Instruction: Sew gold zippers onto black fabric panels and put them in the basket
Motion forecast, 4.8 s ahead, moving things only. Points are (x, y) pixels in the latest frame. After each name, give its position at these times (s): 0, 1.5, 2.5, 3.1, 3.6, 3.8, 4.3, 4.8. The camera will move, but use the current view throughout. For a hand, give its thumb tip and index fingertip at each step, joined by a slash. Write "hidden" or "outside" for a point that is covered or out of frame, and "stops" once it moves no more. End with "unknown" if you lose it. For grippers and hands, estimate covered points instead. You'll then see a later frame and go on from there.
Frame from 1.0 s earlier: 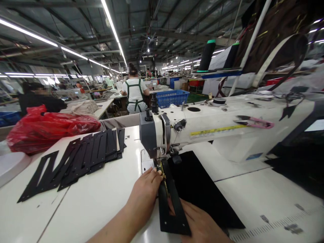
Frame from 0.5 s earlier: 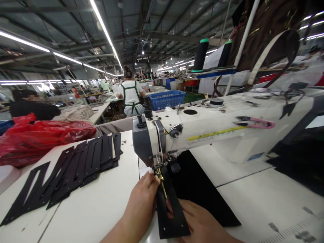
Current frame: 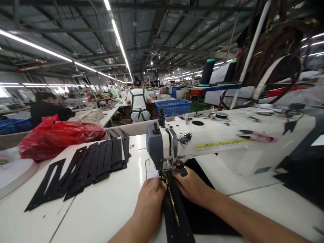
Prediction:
black fabric panel with gold zipper and slotted trim: (185, 206) (186, 208) (194, 199) (191, 189) (189, 179) (190, 175) (188, 172) (187, 172)
left hand: (163, 192)/(169, 190) (165, 191)/(169, 191) (171, 210)/(177, 204) (170, 198)/(173, 194) (165, 189)/(172, 186) (161, 190)/(170, 185) (165, 194)/(169, 190) (164, 187)/(168, 187)

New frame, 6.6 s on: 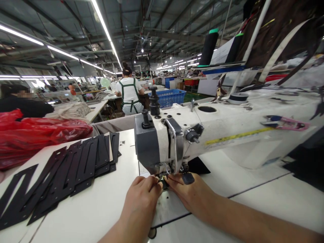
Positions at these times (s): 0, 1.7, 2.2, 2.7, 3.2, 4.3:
black fabric panel with gold zipper and slotted trim: (188, 167) (203, 190) (204, 197) (211, 214) (208, 236) (202, 222)
left hand: (158, 188)/(164, 188) (162, 204)/(173, 204) outside/(237, 240) (163, 199)/(167, 191) (158, 187)/(162, 187) (160, 188)/(166, 184)

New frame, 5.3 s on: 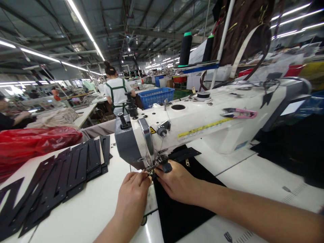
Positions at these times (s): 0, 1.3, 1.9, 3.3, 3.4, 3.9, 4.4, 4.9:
black fabric panel with gold zipper and slotted trim: (182, 202) (162, 212) (176, 213) (190, 218) (187, 213) (190, 212) stops
left hand: (149, 180)/(153, 179) (142, 209)/(152, 196) (158, 197)/(160, 192) (155, 227)/(169, 215) (155, 234)/(171, 219) (153, 202)/(158, 203) (151, 206)/(157, 204) (151, 201)/(155, 193)

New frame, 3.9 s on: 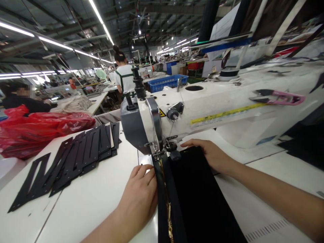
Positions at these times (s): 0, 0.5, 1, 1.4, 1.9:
black fabric panel with gold zipper and slotted trim: (195, 199) (195, 200) (196, 200) (196, 202) (198, 209)
left hand: (158, 185)/(162, 187) (155, 189)/(162, 187) (156, 184)/(160, 178) (155, 184)/(164, 171) (156, 185)/(165, 174)
right hand: (189, 156)/(182, 149) (190, 146)/(191, 154) (179, 155)/(177, 155) (171, 169)/(162, 162) (170, 171)/(161, 162)

